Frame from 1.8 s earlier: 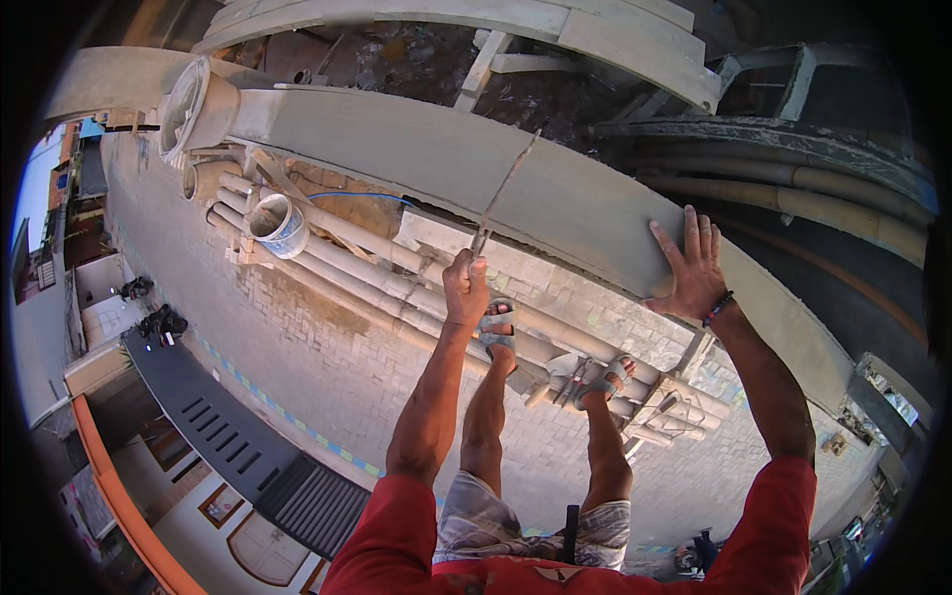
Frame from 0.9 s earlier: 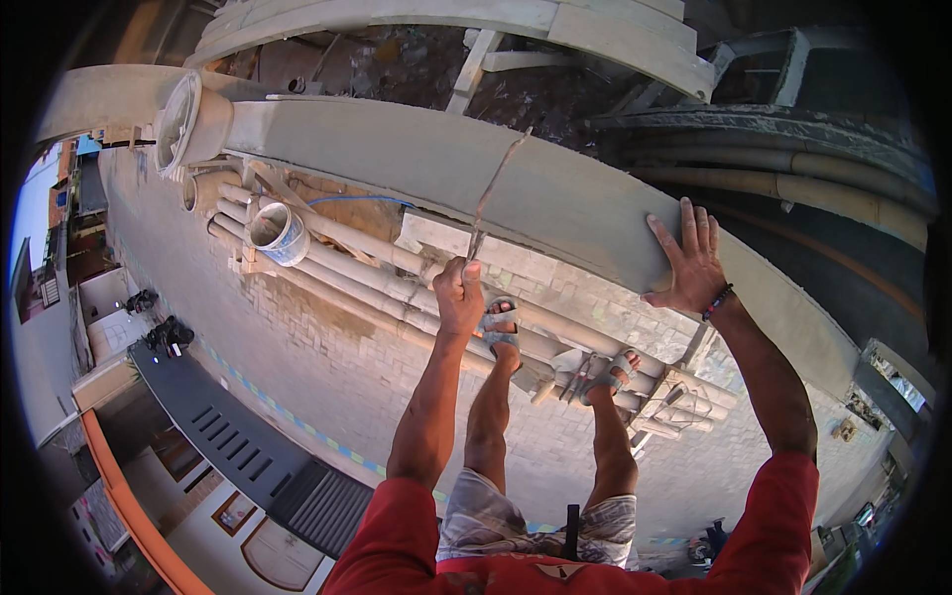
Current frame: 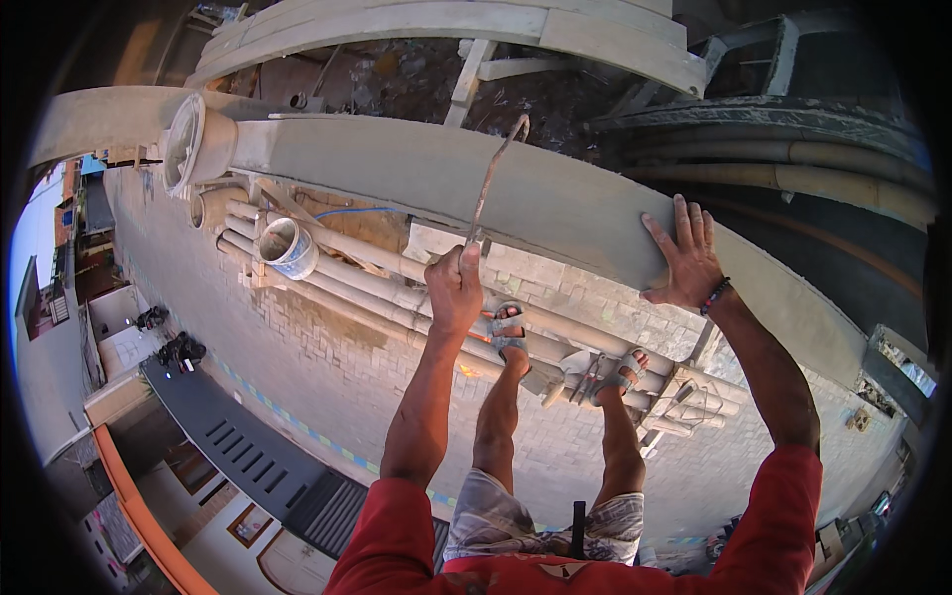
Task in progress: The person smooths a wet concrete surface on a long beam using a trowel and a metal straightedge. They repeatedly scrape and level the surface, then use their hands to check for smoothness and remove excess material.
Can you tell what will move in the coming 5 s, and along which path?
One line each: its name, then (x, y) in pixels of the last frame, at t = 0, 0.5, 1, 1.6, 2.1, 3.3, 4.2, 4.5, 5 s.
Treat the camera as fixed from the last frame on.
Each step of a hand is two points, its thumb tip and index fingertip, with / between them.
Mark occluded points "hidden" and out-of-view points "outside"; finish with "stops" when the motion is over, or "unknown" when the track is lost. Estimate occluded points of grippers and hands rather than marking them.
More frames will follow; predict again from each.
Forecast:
bent rebar clamp: (489, 176) (497, 150) (243, 187) (396, 318) (417, 318) (422, 310) stops
left hand: (472, 246)/(464, 273) (485, 208)/(475, 240) (335, 281)/(372, 283) (398, 349)/(410, 342) (423, 342)/(430, 335) (595, 291)/(590, 271) (617, 292)/(596, 257) stops

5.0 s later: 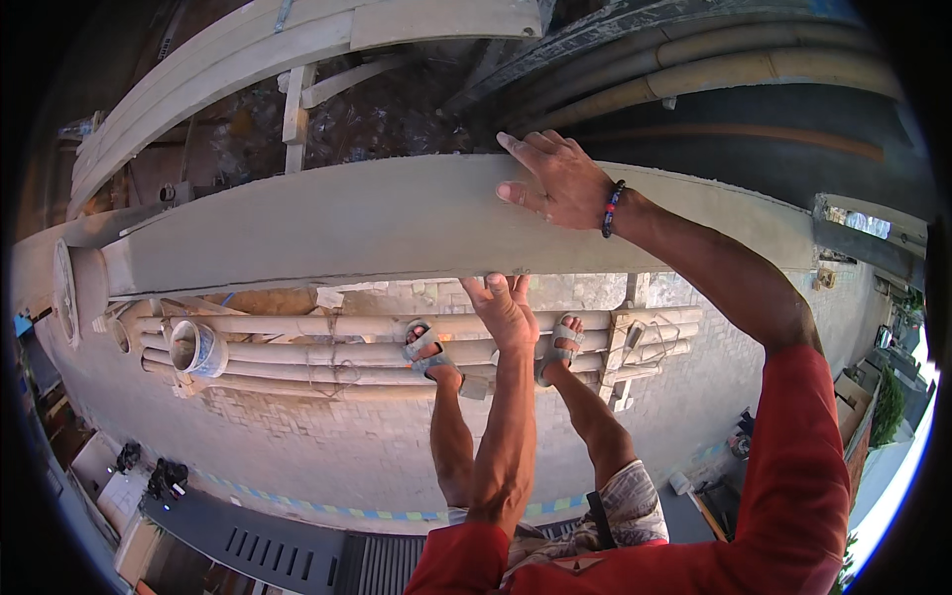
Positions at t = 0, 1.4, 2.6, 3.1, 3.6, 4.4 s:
right hand: (504, 197)/(504, 142) (493, 156)/(499, 162) (497, 160)/(482, 162) (495, 164)/(478, 162) (481, 170)/(464, 163) (492, 166)/(473, 162)

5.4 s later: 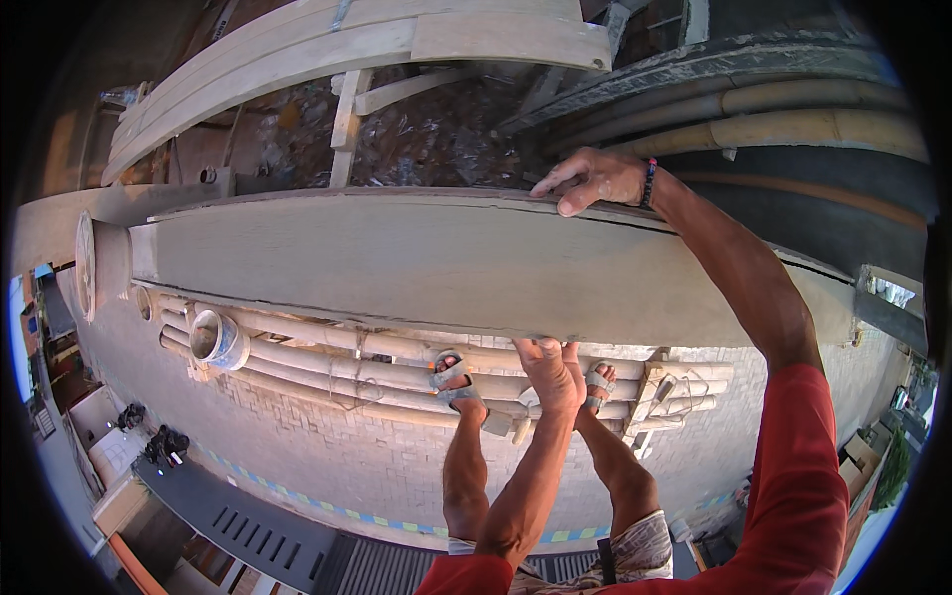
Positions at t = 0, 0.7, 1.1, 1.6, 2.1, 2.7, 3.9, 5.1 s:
long thin wooden formwork board: (498, 195) (471, 188) (470, 170) (458, 100) (494, 51) outside (821, 127) (805, 194)
left hand: (546, 346)/(522, 309) (557, 338)/(534, 306) (559, 336)/(535, 307) (565, 334)/(539, 305) (564, 337)/(543, 307) (570, 335)/(539, 303) (556, 339)/(532, 306) (509, 359)/(515, 322)
right hand: (562, 216)/(536, 196) (574, 208)/(548, 190) (569, 189)/(547, 178) (514, 114)/(501, 103) (470, 65)/(465, 37) (493, 17)/outside (840, 181)/(817, 123) (751, 226)/(748, 194)

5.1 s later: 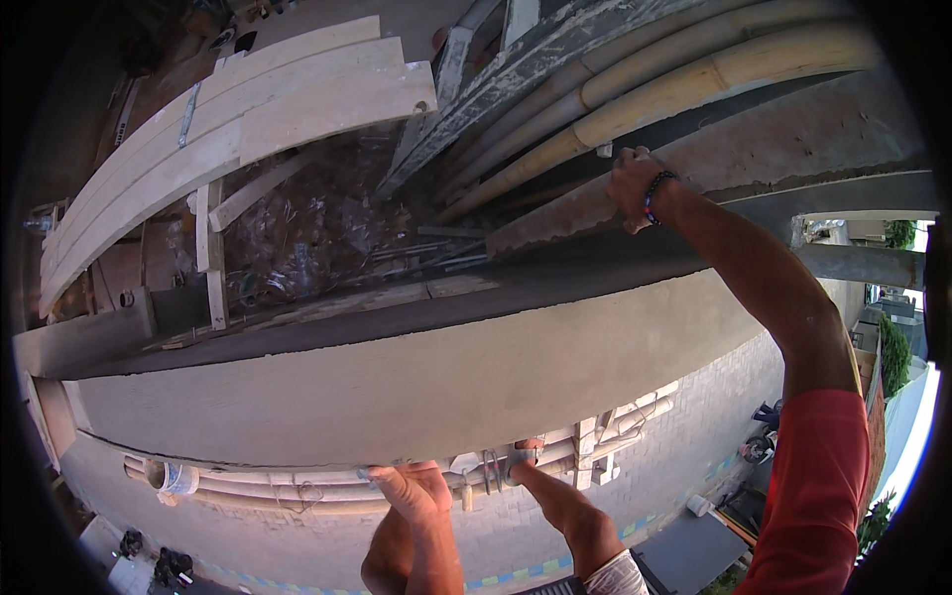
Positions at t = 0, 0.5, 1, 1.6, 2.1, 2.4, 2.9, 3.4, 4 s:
long thin wooden formwork board: (699, 167) (608, 192) (578, 229) stops
left hand: (369, 474)/(376, 429) (370, 473)/(375, 424) (374, 470)/(373, 422) (377, 466)/(371, 415) (383, 460)/(367, 415) (382, 460)/(366, 415) (381, 459)/(363, 413) (380, 457)/(352, 414) (380, 461)/(349, 418)
right hand: (639, 229)/(627, 193) (632, 189)/(619, 167) (753, 205)/(759, 202) (703, 369)/(678, 352) (696, 352)/(681, 329) stops

